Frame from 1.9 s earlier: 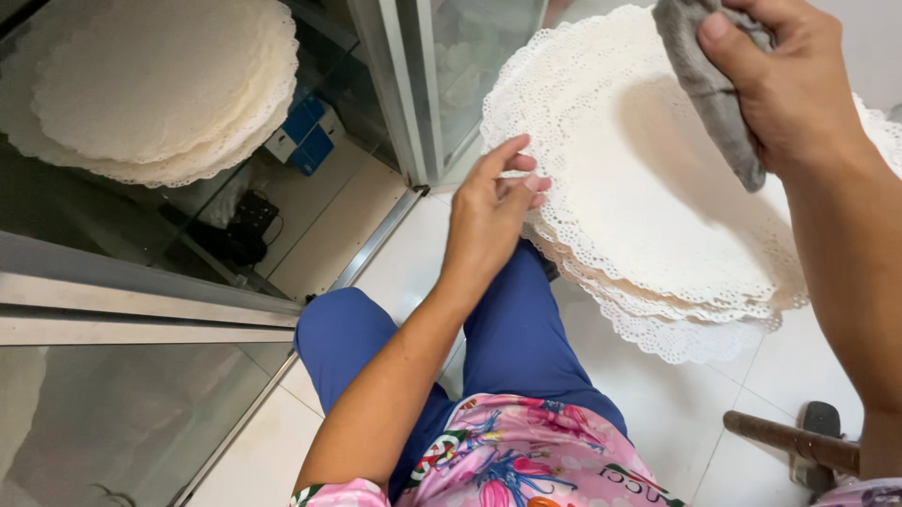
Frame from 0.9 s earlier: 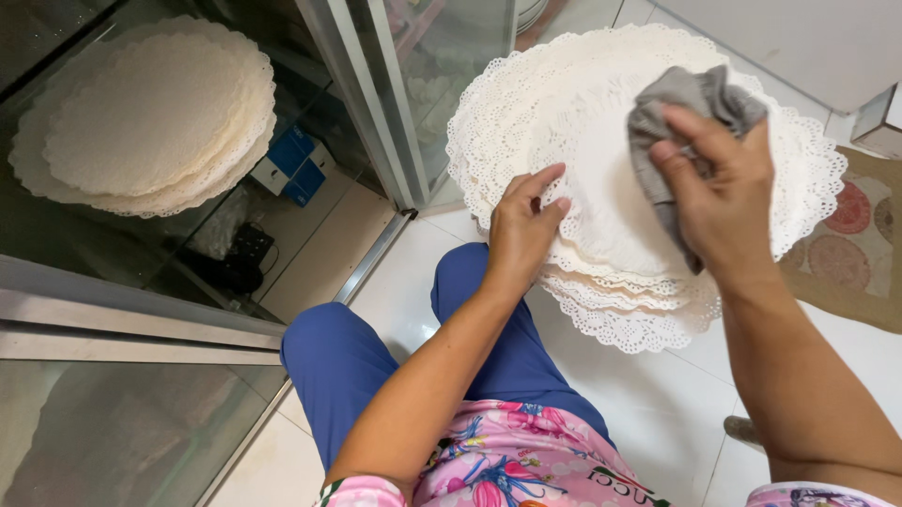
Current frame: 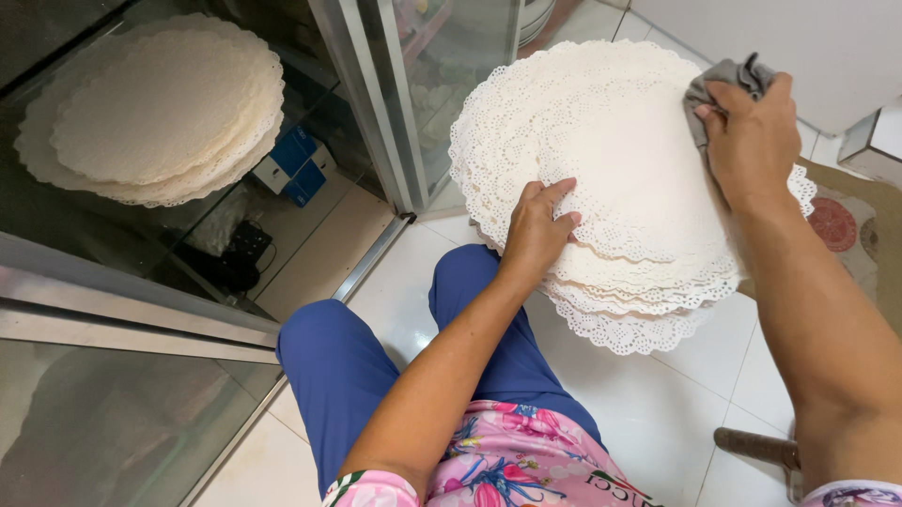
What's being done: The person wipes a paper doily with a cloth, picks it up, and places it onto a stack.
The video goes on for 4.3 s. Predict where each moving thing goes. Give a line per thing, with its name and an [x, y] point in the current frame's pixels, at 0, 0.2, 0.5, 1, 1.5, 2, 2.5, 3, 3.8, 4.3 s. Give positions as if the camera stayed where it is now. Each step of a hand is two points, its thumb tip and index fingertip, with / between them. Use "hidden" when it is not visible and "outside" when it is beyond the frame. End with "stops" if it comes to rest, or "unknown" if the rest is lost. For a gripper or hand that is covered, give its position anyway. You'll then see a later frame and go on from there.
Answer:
grey cloth: [722, 99] [732, 91] [636, 72] [569, 102] [681, 71] [650, 112] [600, 166] [696, 125] [628, 107] [600, 124]
right hand: [702, 105]/[710, 85] [715, 97]/[724, 81] [618, 95]/[610, 69] [564, 129]/[554, 106] [663, 80]/[666, 62] [631, 125]/[624, 103] [583, 186]/[583, 169] [673, 143]/[681, 118] [596, 131]/[598, 99] [583, 150]/[585, 129]

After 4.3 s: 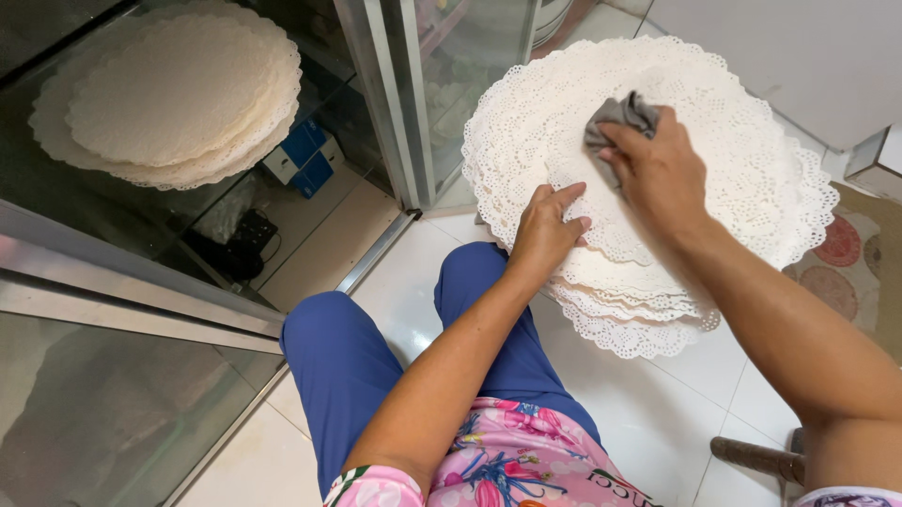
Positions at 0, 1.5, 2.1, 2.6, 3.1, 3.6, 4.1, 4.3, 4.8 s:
grey cloth: [617, 127] [624, 72] [698, 89] [614, 169] [723, 132] [816, 93] [630, 31] [500, 30] [309, 46]
white lace paper doily: [648, 175] [645, 175] [647, 174] [646, 176] [647, 177] [659, 168] [507, 71] [380, 59] [196, 57]
left hand: [584, 219]/[580, 188] [585, 216]/[581, 184] [584, 217]/[580, 183] [584, 224]/[579, 190] [589, 220]/[585, 185] [595, 214]/[593, 169] [462, 157]/[438, 107] [359, 143]/[335, 106] [205, 132]/[173, 106]
right hand: [600, 152]/[602, 132] [605, 98]/[607, 74] [669, 108]/[675, 75] [596, 190]/[600, 170] [700, 148]/[710, 127] [797, 112]/[784, 80] [611, 54]/[610, 11] [489, 63]/[481, 30] [303, 74]/[296, 54]

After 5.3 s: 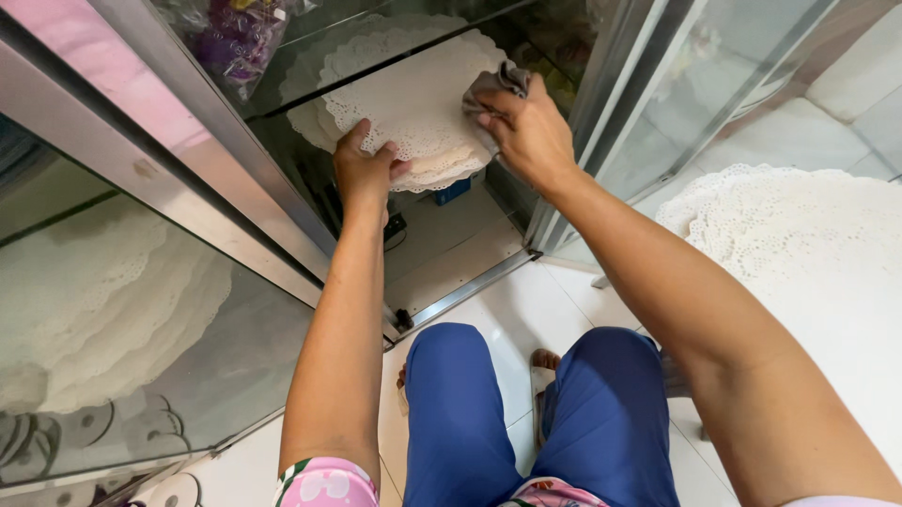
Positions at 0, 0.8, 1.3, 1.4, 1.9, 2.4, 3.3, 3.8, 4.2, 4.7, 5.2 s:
grey cloth: [493, 96] [650, 127] outside outside outside outside outside [831, 277] [884, 238] outside outside
white lace paper doily: [817, 303] [817, 303] [817, 303] [817, 303] [817, 303] [863, 333] [863, 330] [856, 328] [849, 332] [858, 331] [860, 336]
left hand: [391, 144]/[366, 121] [458, 157]/[420, 114] [724, 326]/[739, 295] [732, 346]/[739, 312] [747, 359]/[712, 295] [809, 366]/[820, 331] [814, 379]/[828, 353] [804, 376]/[819, 349] [807, 378]/[819, 349] [810, 381]/[819, 352] [817, 395]/[826, 362]
right hand: [484, 113]/[476, 97] [629, 147]/[620, 123] outside outside outside outside outside [807, 310]/[797, 280] [851, 268]/[854, 237] outside outside

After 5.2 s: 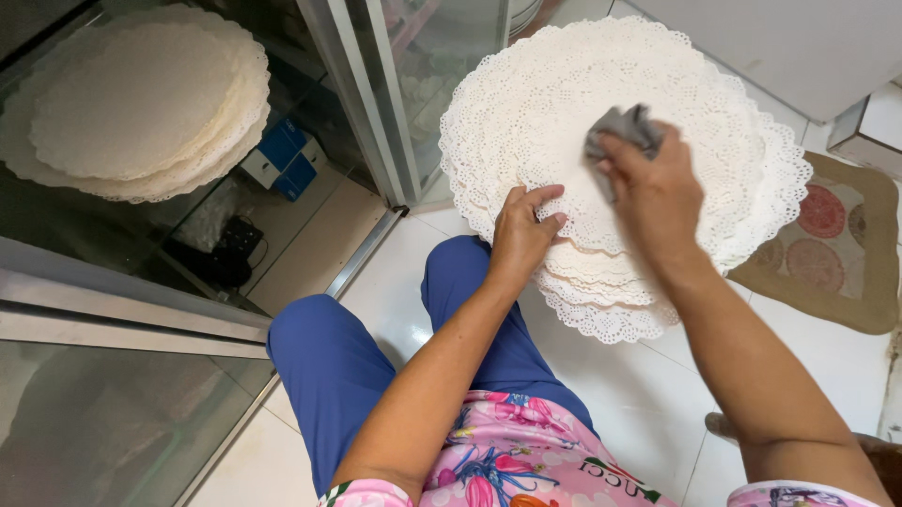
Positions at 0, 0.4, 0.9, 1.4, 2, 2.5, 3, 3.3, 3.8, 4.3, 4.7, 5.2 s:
grey cloth: [620, 138] [746, 79] [550, 112] [676, 52] [620, 165] [766, 103] [670, 24] [472, 31] [285, 51] [211, 70] [234, 55] [566, 83]
white lace paper doily: [620, 166] [621, 162] [617, 164] [620, 164] [618, 166] [632, 156] [530, 78] [338, 63] [166, 70] [131, 101] [140, 103] [140, 103]
left hand: [563, 222]/[563, 194] [561, 214]/[563, 189] [560, 215]/[560, 188] [562, 215]/[563, 190] [561, 220]/[561, 194] [563, 210]/[562, 175] [482, 162]/[459, 115] [320, 146]/[294, 118] [164, 142]/[135, 120] [126, 155]/[90, 135] [136, 159]/[54, 133] [399, 187]/[395, 153]
right hand: [593, 166]/[596, 144] [714, 100]/[731, 76] [532, 139]/[532, 122] [653, 67]/[661, 45] [600, 186]/[600, 161] [744, 116]/[754, 93] [633, 10]/outside [449, 36]/[437, 2] [271, 61]/[255, 42] [203, 86]/[196, 67] [225, 71]/[210, 43] [547, 56]/[546, 31]

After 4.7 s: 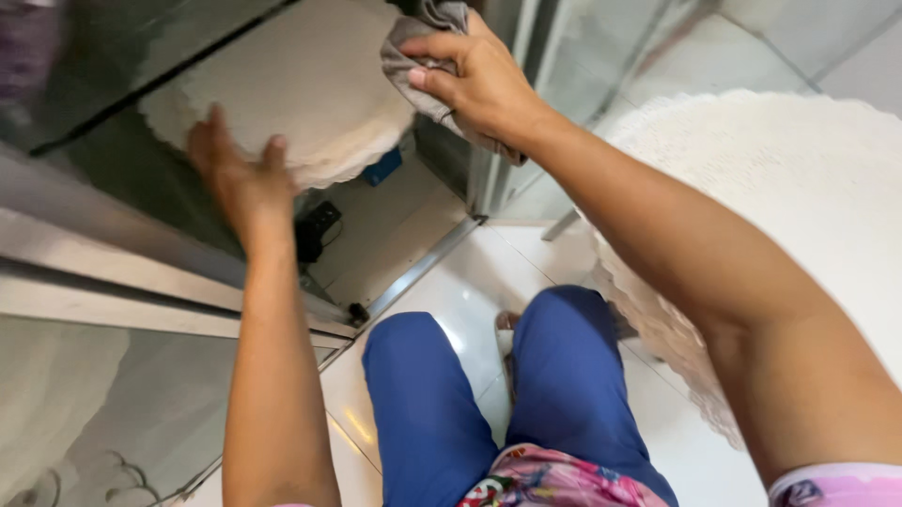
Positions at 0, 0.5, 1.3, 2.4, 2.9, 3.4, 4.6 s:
grey cloth: [426, 59] [847, 185] [874, 263] [868, 262] outside [814, 254] [750, 182]
white lace paper doily: [747, 246] [747, 246] [747, 246] [747, 246] [766, 232] stops
left hand: [279, 143]/[210, 105] [584, 250]/[587, 210] [692, 307]/[691, 261] [696, 322]/[692, 275] [744, 287]/[746, 243] [723, 296]/[725, 251] [730, 294]/[733, 250]
right hand: [413, 76]/[403, 41] [835, 148]/[844, 117] [834, 271]/[847, 239] [837, 268]/[853, 240] [899, 262]/outside [785, 273]/[781, 247] [725, 212]/[718, 184]

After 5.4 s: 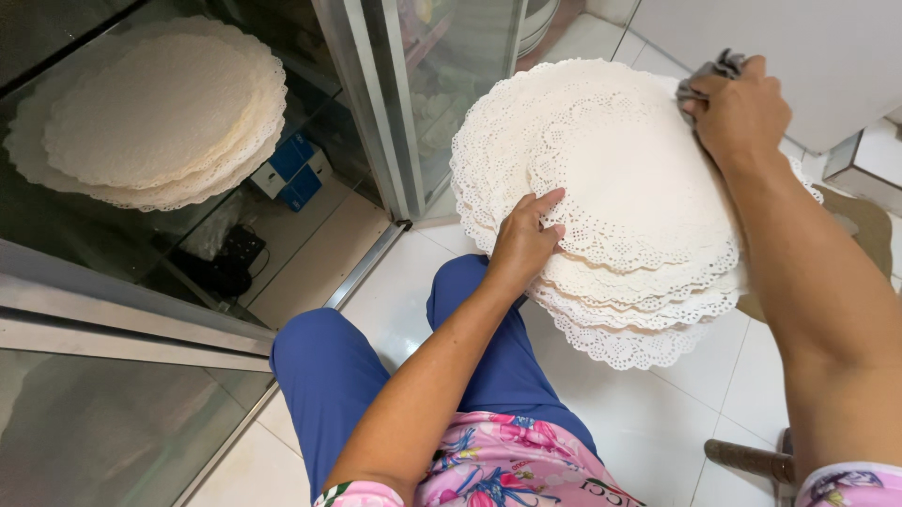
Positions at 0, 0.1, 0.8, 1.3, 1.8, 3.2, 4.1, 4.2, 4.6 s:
grey cloth: [708, 82] [737, 68] [570, 199] [682, 152] [746, 154] [350, 51] [255, 90] [289, 78] [523, 86]
white lace paper doily: [631, 180] [634, 180] [631, 179] [627, 181] [633, 182] [237, 86] [146, 109] stops
left hand: [559, 227]/[559, 190] [558, 228]/[560, 191] [558, 227]/[551, 209] [562, 229]/[565, 193] [562, 232]/[563, 193] [240, 168]/[207, 137] [138, 162]/[79, 144] [135, 160]/[65, 142] [379, 181]/[379, 154]
right hand: [686, 98]/[688, 83] [710, 83]/[719, 70] [557, 222]/[556, 201] [660, 170]/[670, 146] [727, 161]/[731, 146] [327, 62]/[315, 34] [238, 98]/[229, 74] [272, 91]/[262, 67] [501, 93]/[492, 58]

